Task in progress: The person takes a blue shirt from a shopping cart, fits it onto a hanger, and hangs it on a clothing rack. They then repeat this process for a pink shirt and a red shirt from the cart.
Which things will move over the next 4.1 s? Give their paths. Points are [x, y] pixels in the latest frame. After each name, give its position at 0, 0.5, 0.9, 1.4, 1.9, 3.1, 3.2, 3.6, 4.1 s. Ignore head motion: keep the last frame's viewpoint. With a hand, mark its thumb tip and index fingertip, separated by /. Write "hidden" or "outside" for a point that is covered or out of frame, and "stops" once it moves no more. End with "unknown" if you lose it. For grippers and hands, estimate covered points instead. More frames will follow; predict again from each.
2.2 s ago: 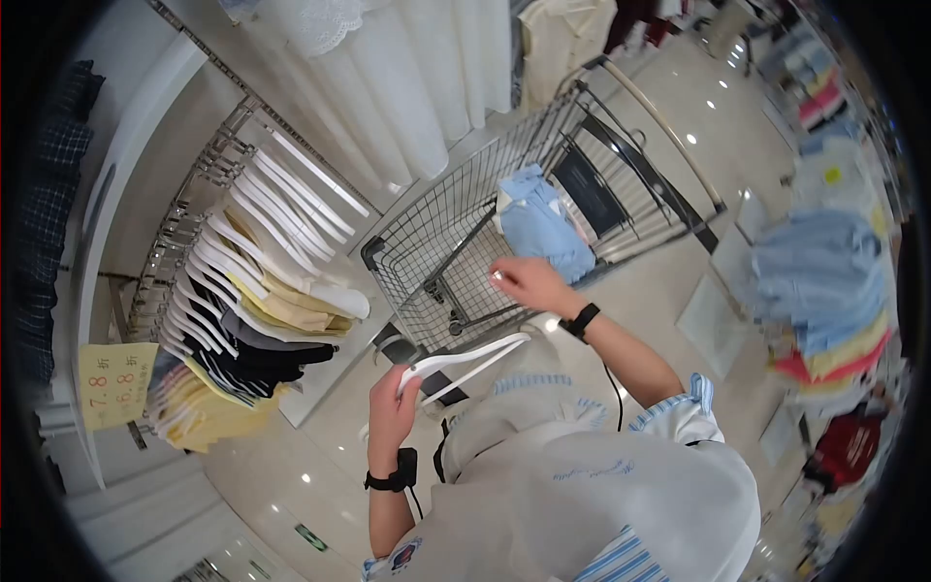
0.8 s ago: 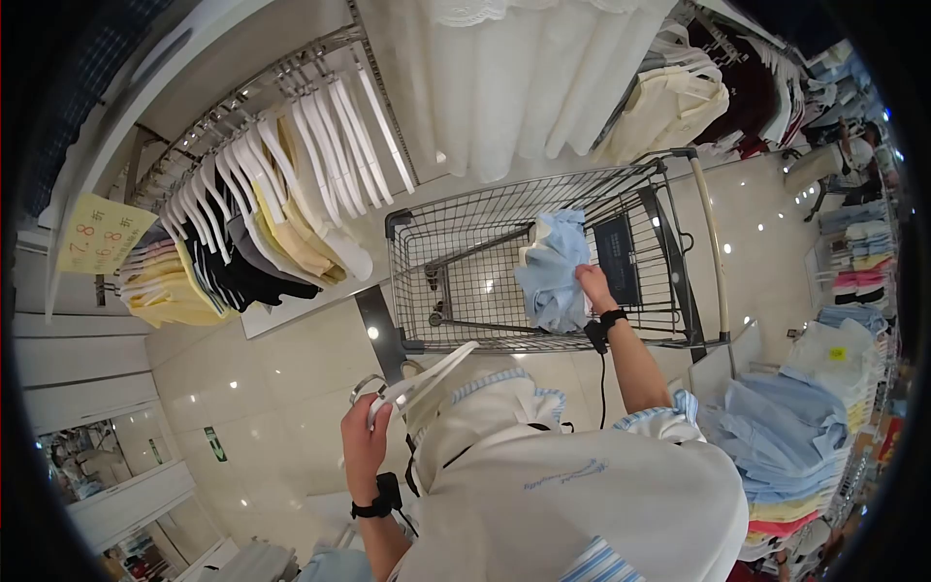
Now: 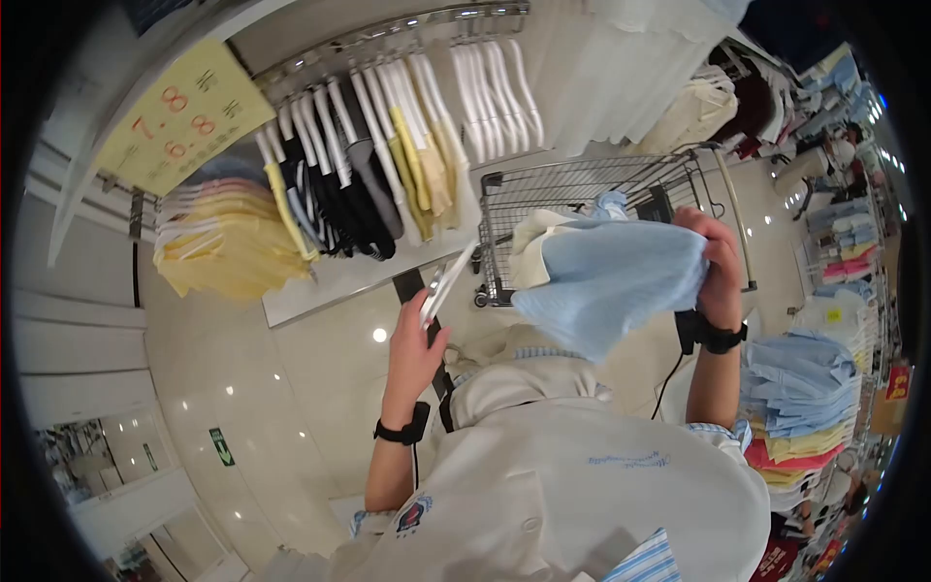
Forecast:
white hanger with metal hook: [441, 295] [447, 296] [442, 273] [406, 278] [349, 241] [321, 143] [309, 150] [302, 238] [309, 237]
light blue shirt with cream collar: [608, 279] [543, 304] [503, 280] [432, 292] [343, 320] [293, 276] [293, 266] [273, 247] [284, 253]
left hand: [447, 327]/[426, 291] [457, 298]/[461, 279] [444, 285]/[449, 264] [391, 296]/[396, 274] [319, 343]/[307, 335] [255, 269]/[260, 253] [261, 259]/[267, 246] [227, 235]/[234, 223] [243, 255]/[245, 247]
right hand: [705, 250]/[693, 255] [614, 246]/[605, 258] [557, 258]/[543, 253] [404, 285]/[394, 263] [397, 223]/[383, 225] [399, 160]/[366, 156] [391, 185]/[357, 178] [339, 237]/[334, 229] [356, 225]/[357, 219]

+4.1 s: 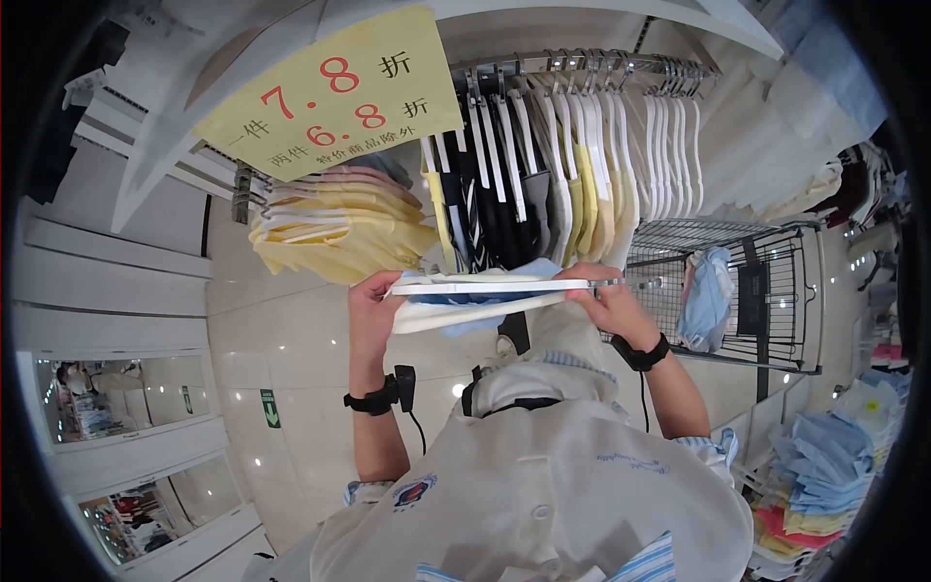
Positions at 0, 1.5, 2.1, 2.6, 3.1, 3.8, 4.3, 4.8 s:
white hanger with metal hook: [502, 288] [536, 316] [607, 286] [653, 294] [638, 363] [649, 312] [686, 294] [682, 219]
light blue shirt with cream collar: [473, 301] [525, 319] [573, 310] [602, 333] [613, 375] [613, 315] [624, 332] [632, 295]
left hand: [405, 284]/[408, 274] [511, 326]/[505, 287] [576, 351]/[582, 319] [604, 398]/[634, 361] [591, 338]/[613, 288] [611, 375]/[608, 342] [622, 416]/[643, 375] [571, 374]/[579, 343]
right hand: [565, 293]/[561, 282] [551, 325]/[537, 311] [578, 326]/[585, 322] [640, 325]/[636, 324] [662, 416]/[650, 393] [656, 352]/[663, 327] [672, 336]/[678, 336] [672, 276]/[682, 276]

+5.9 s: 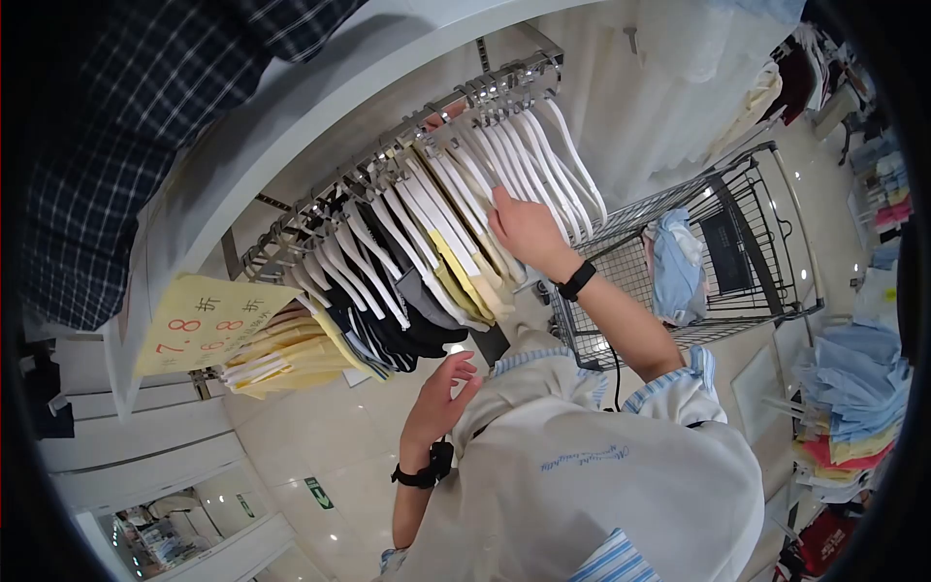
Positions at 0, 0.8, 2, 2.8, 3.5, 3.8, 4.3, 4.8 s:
white hanger with metal hook: [474, 175] [488, 198] stops
light blue shirt with cream collar: [502, 247] [526, 259] stops
white hanger with metal hook: hidden [487, 159] [596, 446] [697, 431] [682, 305] [670, 329] [693, 377] [699, 359]
light blue shirt with white trim: [676, 265] [676, 265] [676, 265] [676, 265] [676, 265] [676, 265] [675, 259] [693, 250]
left hand: [479, 382]/[471, 356] [470, 370]/[459, 350] [537, 458]/[549, 440] [693, 450]/[692, 433] [690, 348]/[687, 327] [683, 362]/[674, 343] [705, 388]/[702, 394] [709, 368]/[700, 366]
right hand: [491, 212]/[503, 204] [492, 176]/[506, 176] [594, 473]/[601, 477] [695, 468]/[702, 457] [744, 350]/[744, 342] [733, 273]/[731, 270] [686, 266]/[687, 260] [719, 233]/[715, 233]

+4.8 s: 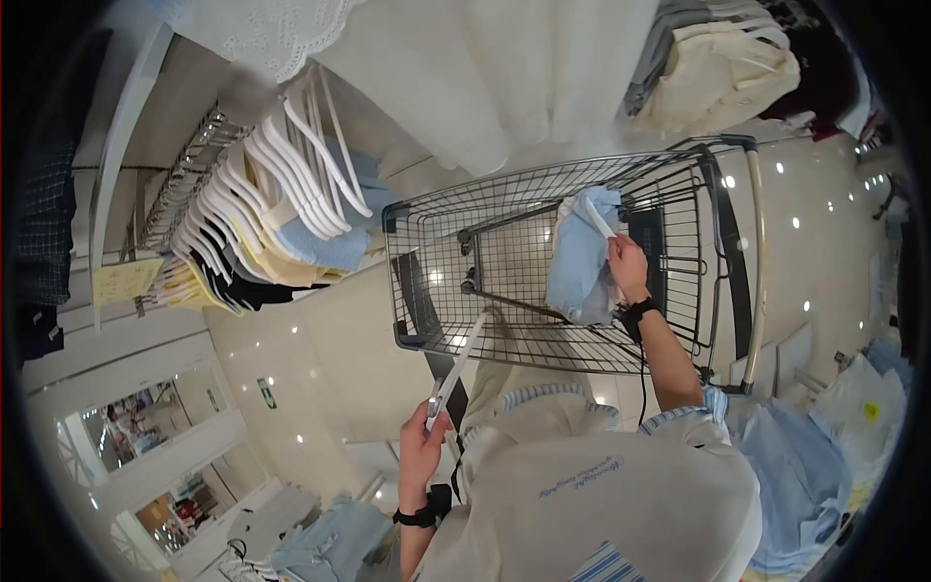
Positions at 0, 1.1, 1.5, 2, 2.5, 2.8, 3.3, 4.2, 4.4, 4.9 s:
white hanger with metal hook: [442, 396] [395, 467] [382, 491] [384, 497] [612, 469] [667, 410] [569, 424] [374, 505] [332, 500] [289, 487]
light blue shirt with white trim: [585, 250] [430, 444] [446, 411] [473, 436] [526, 456] [520, 425] [496, 429] [432, 480] [385, 473] [356, 459]
left hand: [445, 413]/[445, 404] [388, 464]/[363, 421] [423, 383]/[423, 355] [445, 433]/[465, 397] [475, 487]/[487, 463] [437, 445]/[449, 425] [500, 467]/[513, 458] [423, 507]/[402, 482] [373, 509]/[354, 489] [336, 481]/[324, 470]
right hand: [615, 241]/[614, 238] [397, 481]/[388, 467] [386, 497]/[385, 500] [427, 544]/[395, 542] [631, 538]/[654, 543] [686, 475]/[705, 469] [594, 458]/[615, 433] [400, 527]/[376, 499] [360, 520]/[335, 500] [312, 505]/[296, 494]

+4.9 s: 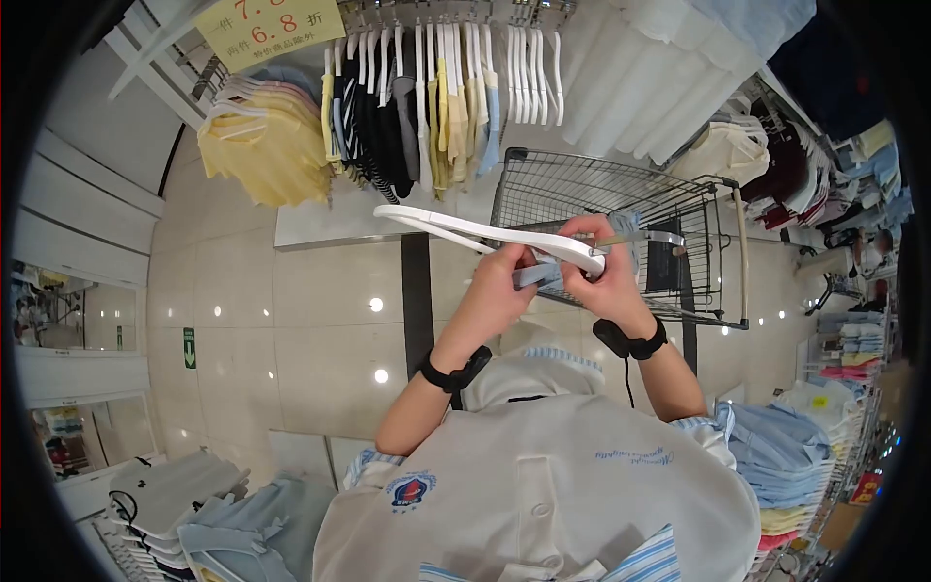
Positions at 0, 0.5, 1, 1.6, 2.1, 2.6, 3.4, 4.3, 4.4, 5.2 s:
white hanger with metal hook: [524, 243] [588, 179] [653, 164] [745, 173] [661, 178] [648, 179] [567, 218] [734, 232] [735, 245] [619, 317]
light blue shirt with white trim: [556, 266] [541, 247] [597, 208] [675, 214] [659, 209] [618, 199] [556, 252] [658, 303] [665, 319] [602, 377]
left hand: [532, 286]/[533, 260] [469, 273]/[475, 250] [565, 163]/[562, 162] [690, 181]/[684, 177] [652, 155]/[651, 151] [580, 174]/[573, 171] [558, 215]/[550, 205] [601, 324]/[587, 298] [614, 351]/[602, 331] [575, 413]/[564, 406]
right hand: [562, 265]/[561, 234] [618, 213]/[633, 185] [675, 193]/[680, 173] [796, 211]/[754, 203] [706, 174]/[679, 175] [671, 185]/[674, 183] [564, 233]/[575, 227] [759, 219]/[746, 211] [759, 235]/[747, 225] [650, 286]/[675, 236]

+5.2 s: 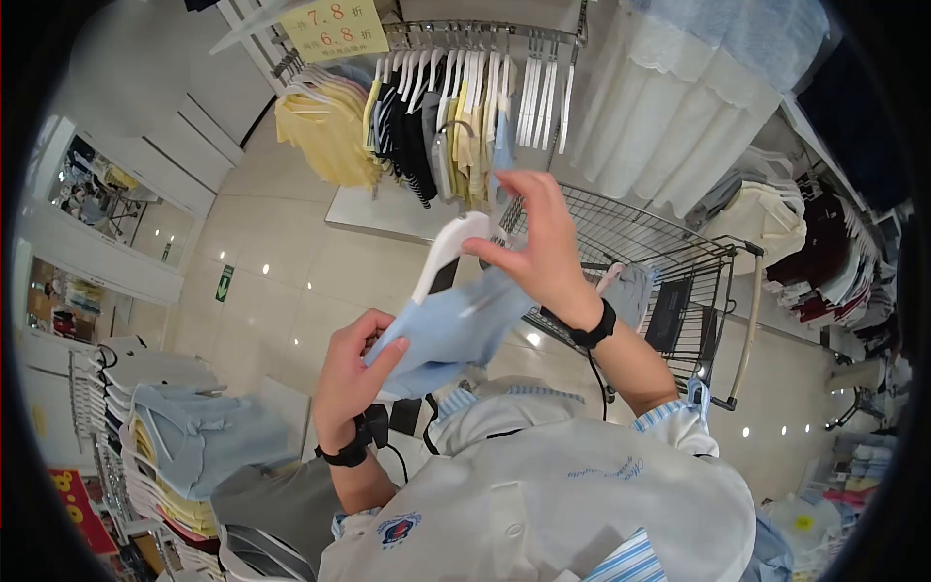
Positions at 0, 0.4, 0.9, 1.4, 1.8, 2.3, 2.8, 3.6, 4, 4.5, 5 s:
white hanger with metal hook: [448, 259] [423, 173] [478, 133] [506, 126] [502, 111] [518, 61] [514, 75] stops
light blue shirt with white trim: [451, 332] [431, 184] [454, 202] [484, 194] [494, 171] [511, 111] [507, 132] stops
white hanger with metal hook: hidden hidden hidden hidden hidden hidden hidden [532, 75] [526, 71] [514, 93] [503, 238]
left hand: [405, 344]/[401, 336] [407, 253]/[404, 235] [389, 210]/[409, 197] [438, 144]/[448, 137] [484, 118]/[493, 106] [419, 109]/[430, 99] [401, 118]/[412, 109] [410, 135]/[421, 127] [405, 142]/[413, 137] [371, 151]/[381, 145] [367, 195]/[384, 190]
right hand: [469, 230]/[501, 189] [385, 217]/[401, 193] [460, 163]/[467, 167] [495, 147]/[502, 152] [493, 123]/[502, 128] [505, 67]/[514, 74] [505, 79]/[516, 85] [519, 81]/[529, 85] [520, 73]/[526, 79] [502, 125]/[507, 133] [464, 280]/[466, 287]

